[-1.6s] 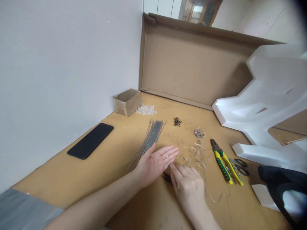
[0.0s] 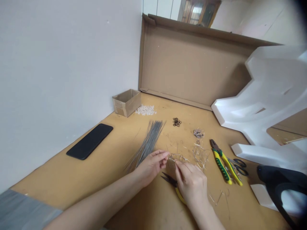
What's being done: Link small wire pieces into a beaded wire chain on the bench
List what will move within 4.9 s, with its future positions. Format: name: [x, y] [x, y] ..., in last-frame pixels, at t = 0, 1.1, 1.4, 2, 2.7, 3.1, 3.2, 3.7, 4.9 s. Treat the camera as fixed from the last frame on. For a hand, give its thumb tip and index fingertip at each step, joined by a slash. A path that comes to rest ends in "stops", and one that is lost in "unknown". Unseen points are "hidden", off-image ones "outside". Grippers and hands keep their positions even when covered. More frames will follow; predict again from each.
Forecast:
left hand: [167, 154]/[168, 154] [173, 161]/[171, 159] [170, 159]/[169, 161] [171, 160]/[169, 164] [166, 154]/[164, 156] [169, 157]/[165, 160] [169, 158]/[165, 160] [173, 165]/[170, 166] [169, 158]/[168, 161]
right hand: [178, 165]/[175, 163] [177, 166]/[173, 166] [177, 167]/[173, 167] [175, 168]/[171, 167] [176, 167]/[170, 163] [170, 168]/[168, 169] [170, 168]/[168, 169] [170, 167]/[168, 171] [170, 168]/[169, 171]

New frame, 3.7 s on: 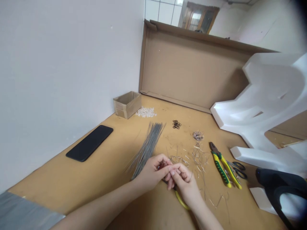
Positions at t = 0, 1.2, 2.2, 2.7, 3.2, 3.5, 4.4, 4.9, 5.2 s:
left hand: [174, 167]/[170, 168] [170, 160]/[168, 163] [172, 164]/[168, 168] [169, 159]/[168, 162] [168, 158]/[166, 163] stops

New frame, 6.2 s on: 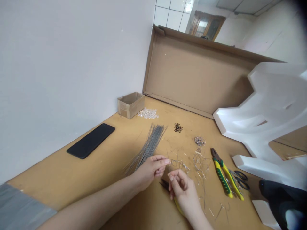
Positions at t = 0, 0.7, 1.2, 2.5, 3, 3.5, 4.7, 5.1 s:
thin beaded wire piece: [170, 167] [170, 166] [171, 163] [166, 168] [166, 169] [166, 170] [166, 172] [169, 168]
left hand: [170, 161]/[167, 165] [170, 161]/[169, 163] [163, 150]/[166, 157] [160, 148]/[178, 157] [161, 149]/[178, 158] [161, 149]/[178, 158] [164, 154]/[180, 162] [159, 146]/[174, 152]
right hand: [169, 174]/[169, 181] [171, 172]/[170, 177] [175, 169]/[173, 173] [167, 176]/[169, 184] [167, 177]/[169, 184] [167, 178]/[170, 185] [169, 180]/[170, 187] [172, 176]/[171, 181]

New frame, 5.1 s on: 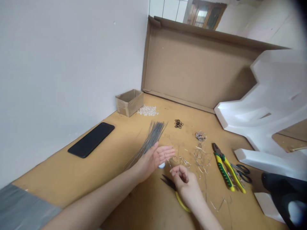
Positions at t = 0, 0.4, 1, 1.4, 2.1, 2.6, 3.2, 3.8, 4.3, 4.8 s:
thin beaded wire piece: [170, 164] [172, 162] [172, 161] [173, 161] [172, 161] [177, 158] [189, 155] [203, 150] [205, 153] [202, 153]
left hand: [159, 143]/[174, 148] [164, 152]/[173, 150] [165, 154]/[174, 149] [164, 153]/[174, 148] [168, 158]/[175, 148] [164, 151]/[169, 145] [160, 158]/[171, 149] [182, 185]/[182, 189] [193, 206]/[194, 198] unknown
right hand: [172, 172]/[172, 177] [175, 169]/[174, 174] [174, 168]/[173, 174] [174, 168]/[173, 174] [174, 168]/[174, 174] [178, 164]/[177, 168] [190, 158]/[190, 161] [204, 154]/[203, 157] [204, 156]/[203, 159] [200, 156]/[199, 160]

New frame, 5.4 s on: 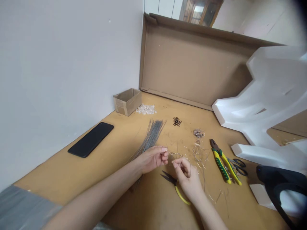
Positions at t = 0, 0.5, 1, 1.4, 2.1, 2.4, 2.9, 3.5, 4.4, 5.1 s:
left hand: [167, 149]/[164, 153] [169, 152]/[167, 157] [169, 153]/[168, 156] [169, 152]/[168, 156] [171, 153]/[169, 155] [174, 159]/[171, 158] [172, 155]/[169, 157] [171, 154]/[169, 157] [173, 156]/[169, 157] [170, 150]/[168, 153]
right hand: [174, 164]/[173, 168] [173, 165]/[171, 168] [173, 165]/[171, 169] [173, 165]/[171, 169] [173, 165]/[172, 169] [172, 162]/[170, 167] [171, 163]/[170, 167] [172, 164]/[171, 168] [184, 154]/[177, 157] [186, 154]/[179, 157]

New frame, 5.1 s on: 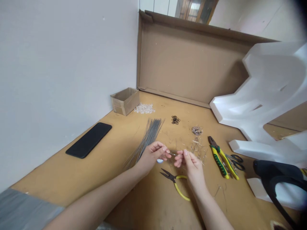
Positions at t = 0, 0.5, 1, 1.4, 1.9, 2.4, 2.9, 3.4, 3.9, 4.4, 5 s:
thin beaded wire piece: [174, 155] [172, 155] [168, 157] [167, 157] [178, 150] [179, 149] [178, 149] [171, 154] stops
left hand: [168, 148]/[166, 151] [174, 159]/[171, 162] [172, 167]/[172, 174] [173, 164]/[171, 177] [160, 155]/[160, 159] [161, 157]/[160, 160] [160, 157]/[160, 161] [168, 151]/[166, 155] [168, 151]/[166, 156] [168, 152]/[168, 155] [168, 152]/[168, 155]
right hand: [184, 151]/[177, 154] [176, 156]/[173, 153] [170, 161]/[170, 158] [169, 162]/[167, 158] [182, 153]/[179, 150] [183, 153]/[180, 150] [181, 153]/[177, 152] [175, 157]/[172, 160] stops

